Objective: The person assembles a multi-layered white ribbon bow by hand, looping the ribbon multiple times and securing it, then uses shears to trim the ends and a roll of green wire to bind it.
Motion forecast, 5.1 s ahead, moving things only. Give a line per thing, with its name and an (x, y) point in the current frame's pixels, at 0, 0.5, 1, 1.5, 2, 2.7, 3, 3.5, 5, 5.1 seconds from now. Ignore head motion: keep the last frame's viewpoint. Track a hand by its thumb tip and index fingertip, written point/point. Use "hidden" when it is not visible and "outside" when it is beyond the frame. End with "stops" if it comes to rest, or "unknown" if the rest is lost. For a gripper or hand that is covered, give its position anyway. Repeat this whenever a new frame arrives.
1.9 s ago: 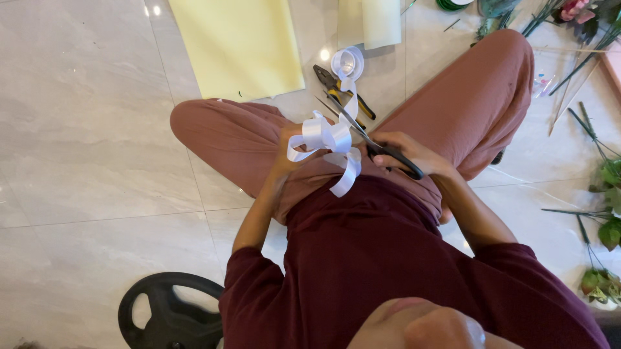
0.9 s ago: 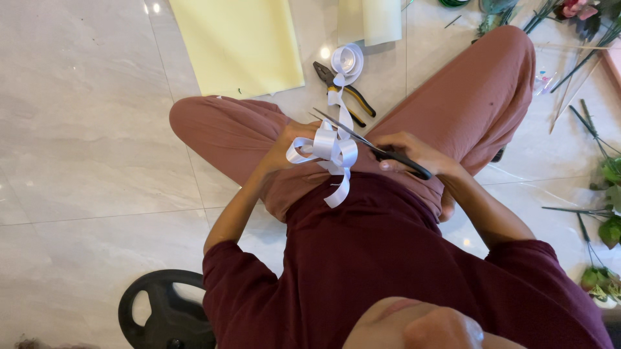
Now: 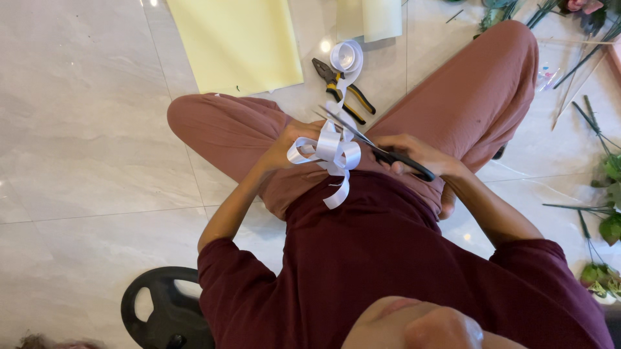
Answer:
black-handled scissors: (373, 146) (371, 146) (375, 145) (370, 145) (370, 147) (371, 140) (369, 138) (371, 139) (363, 131) (363, 131)
right hand: (390, 167)/(376, 164) (392, 167)/(376, 163) (394, 166)/(380, 164) (387, 167)/(374, 160) (390, 163)/(375, 162) (386, 162)/(376, 156) (383, 155)/(376, 154) (388, 161)/(373, 154) (381, 153)/(363, 148) (380, 153)/(366, 147)

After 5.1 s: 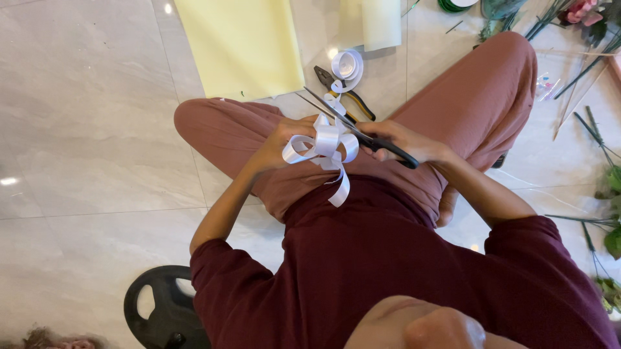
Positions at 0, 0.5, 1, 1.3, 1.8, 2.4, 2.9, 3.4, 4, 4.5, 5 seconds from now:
black-handled scissors: (359, 135) (357, 134) (355, 132) (351, 132) (360, 130) (358, 129) (369, 126) (366, 127) (370, 127) (366, 128) (361, 130)
right hand: (374, 156)/(363, 151) (377, 157)/(358, 150) (381, 156)/(364, 154) (374, 155)/(358, 152) (388, 153)/(366, 151) (378, 153)/(355, 141) (380, 155)/(365, 135) (376, 156)/(358, 131) (390, 151)/(372, 142) (396, 151)/(362, 146) (391, 156)/(366, 147)

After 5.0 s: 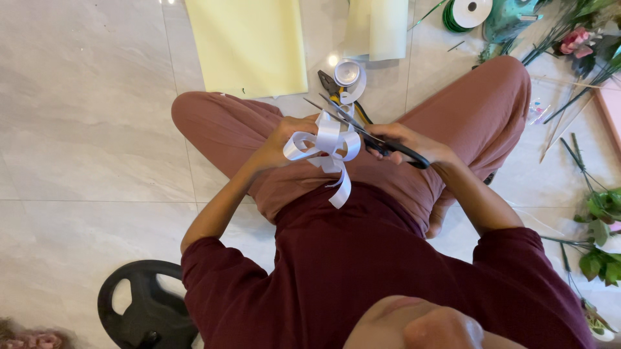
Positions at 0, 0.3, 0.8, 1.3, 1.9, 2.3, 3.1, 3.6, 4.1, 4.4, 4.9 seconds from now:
black-handled scissors: (367, 135) (368, 133) (369, 134) (371, 94) (362, 84) stops
left hand: (322, 152)/(323, 149) (321, 151)/(321, 147) (322, 155)/(321, 148) (292, 137)/(294, 131) (314, 133)/(308, 121) (323, 125)/(316, 113) (325, 93)/(308, 90) (331, 96)/(317, 89) (329, 93)/(315, 88) (335, 97)/(316, 84) (330, 93)/(314, 85)
right hand: (395, 162)/(369, 153) (397, 162)/(363, 150) (399, 162)/(368, 152) (377, 111)/(380, 86) (331, 121)/(327, 107) (334, 107)/(334, 99) (337, 112)/(341, 103) (337, 104)/(341, 99) (331, 98)/(337, 94) stops

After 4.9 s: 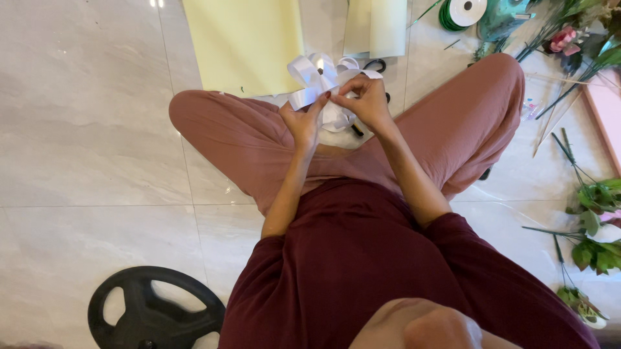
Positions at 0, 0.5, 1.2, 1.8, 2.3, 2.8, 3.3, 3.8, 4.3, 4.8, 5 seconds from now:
piece of green wire: hidden hidden hidden hidden hidden hidden hidden (491, 4) (476, 14) (519, 10) (376, 51)
spool of green wire: (463, 11) (463, 11) (463, 11) (463, 11) (466, 40) (460, 34) stops
left hand: (332, 93)/(315, 86) (327, 90)/(318, 88) (312, 83)/(301, 81) (303, 87)/(290, 86) (302, 87)/(290, 84) (297, 85)/(286, 83) (327, 63)/(317, 58) (334, 55)/(325, 50) (329, 59)/(319, 53) (345, 85)/(354, 54) (319, 46)/(380, 25)
right hand: (333, 99)/(338, 95) (333, 89)/(356, 87) (413, 28)/(411, 16) (446, 52)/(444, 51) (604, 50)/(589, 59) (560, 74)/(580, 67) outside outside (504, 27)/(505, 40) outside (446, 70)/(428, 70)

